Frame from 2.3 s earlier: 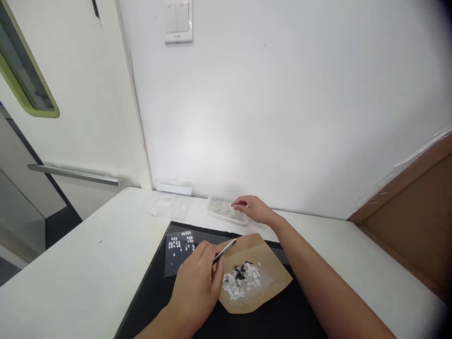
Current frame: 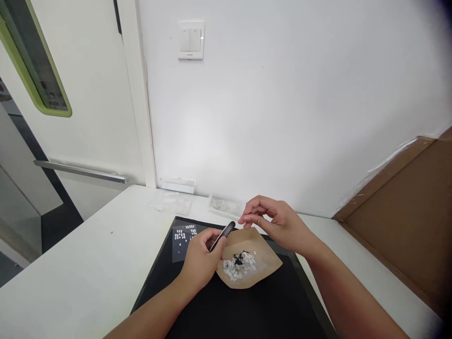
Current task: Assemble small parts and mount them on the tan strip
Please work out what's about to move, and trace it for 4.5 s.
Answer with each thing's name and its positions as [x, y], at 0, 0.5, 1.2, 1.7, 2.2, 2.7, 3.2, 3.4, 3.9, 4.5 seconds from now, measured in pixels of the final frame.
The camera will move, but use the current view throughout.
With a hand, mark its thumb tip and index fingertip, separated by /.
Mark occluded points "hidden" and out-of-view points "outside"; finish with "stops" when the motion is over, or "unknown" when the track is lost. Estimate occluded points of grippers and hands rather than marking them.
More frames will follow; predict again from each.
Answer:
slim black strip with silver edge: [222, 236] [234, 247] [242, 255] [240, 254] stops
left hand: [227, 236]/[228, 237] [240, 250]/[241, 245] [246, 259]/[249, 253] [244, 258]/[248, 253] [240, 259]/[249, 253] [240, 259]/[249, 251] [239, 257]/[249, 249] [239, 257]/[249, 254] [239, 258]/[247, 269] [238, 256]/[248, 254]
right hand: [243, 214]/[245, 216] [259, 252]/[259, 257] [255, 255]/[252, 257] [252, 256]/[249, 255] [254, 254]/[254, 256] [253, 253]/[253, 253] [252, 255]/[250, 254] [251, 254]/[251, 253] [249, 258]/[249, 261] [249, 254]/[250, 258]

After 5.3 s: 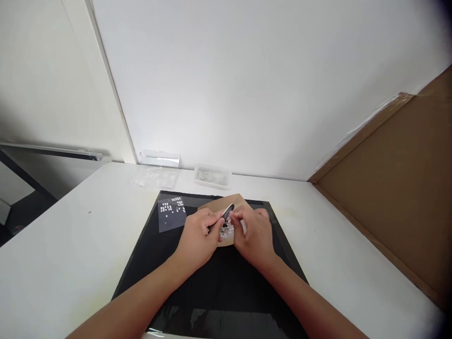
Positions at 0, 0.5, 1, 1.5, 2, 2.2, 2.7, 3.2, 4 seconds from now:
left hand: [223, 219]/[228, 230] [224, 218]/[228, 233] [224, 218]/[226, 236] [225, 218]/[228, 234] [224, 218]/[228, 232] [225, 219]/[228, 232] [225, 219]/[226, 235] [224, 224]/[230, 221] [224, 223]/[230, 218]

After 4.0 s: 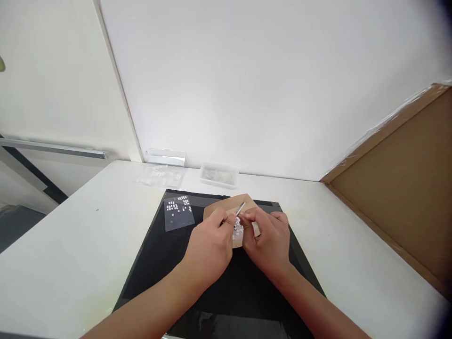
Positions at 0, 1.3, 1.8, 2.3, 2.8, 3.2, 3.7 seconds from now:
slim black strip with silver edge: [238, 212] [236, 213] [238, 212] [238, 212] [236, 212] [238, 211] [184, 201]
left hand: [231, 224]/[238, 219] [232, 219]/[233, 237] [231, 222]/[237, 229] [232, 224]/[237, 220] [231, 224]/[236, 225] [230, 222]/[236, 223] [184, 184]/[184, 188]
right hand: [245, 213]/[245, 220] [246, 214]/[244, 219] [248, 214]/[246, 220] [244, 214]/[245, 218] [243, 215]/[243, 220] [243, 214]/[242, 220] [290, 195]/[292, 200]

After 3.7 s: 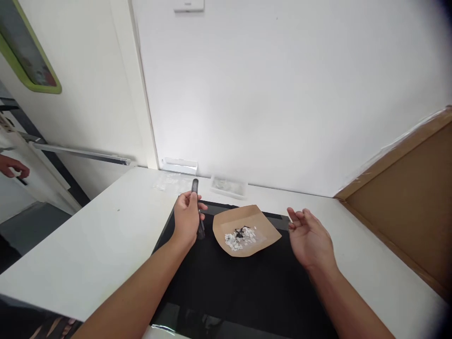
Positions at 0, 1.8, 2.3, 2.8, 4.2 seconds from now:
slim black strip with silver edge: [197, 207] [173, 202] hidden hidden [179, 202]
left hand: [197, 191]/[197, 195] [170, 186]/[177, 186] unknown
right hand: [300, 208]/[303, 214] [313, 222]/[292, 212] [310, 222]/[293, 211] [308, 220]/[292, 210] [308, 217]/[293, 209]

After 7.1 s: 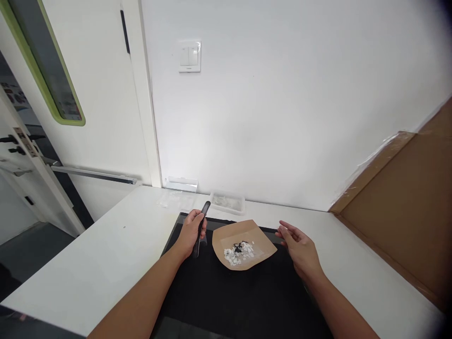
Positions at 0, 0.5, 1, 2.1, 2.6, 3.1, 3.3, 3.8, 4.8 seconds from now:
slim black strip with silver edge: [201, 227] [181, 221] hidden [211, 231] [68, 157] [159, 207] [179, 213] [177, 221] [226, 223]
left hand: [205, 212]/[203, 218] [180, 204]/[185, 206] unknown
right hand: [279, 225]/[280, 221] [300, 234]/[293, 227] [290, 233]/[282, 228] [278, 225]/[277, 225] [281, 225]/[278, 229] [303, 227]/[291, 224] [301, 232]/[293, 224] [298, 234]/[292, 222] [271, 229]/[271, 229]

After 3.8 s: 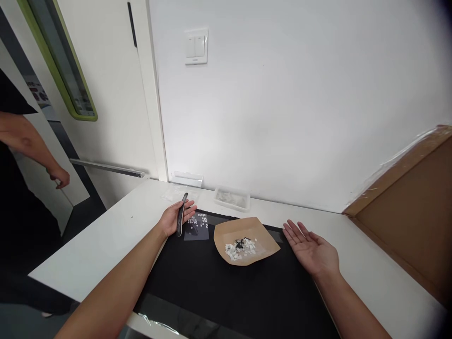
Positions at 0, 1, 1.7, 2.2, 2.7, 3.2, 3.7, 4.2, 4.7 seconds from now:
slim black strip with silver edge: [181, 215] [227, 218] [239, 234] [238, 235] [240, 232] [243, 231] stops
left hand: [185, 202]/[187, 201] [230, 218]/[236, 221] [243, 236]/[247, 245] [238, 236]/[239, 253] [239, 234]/[239, 253] [239, 235]/[242, 248] [238, 240]/[245, 236] stops
right hand: [305, 234]/[299, 222] [275, 227]/[275, 228] [251, 234]/[249, 236] stops

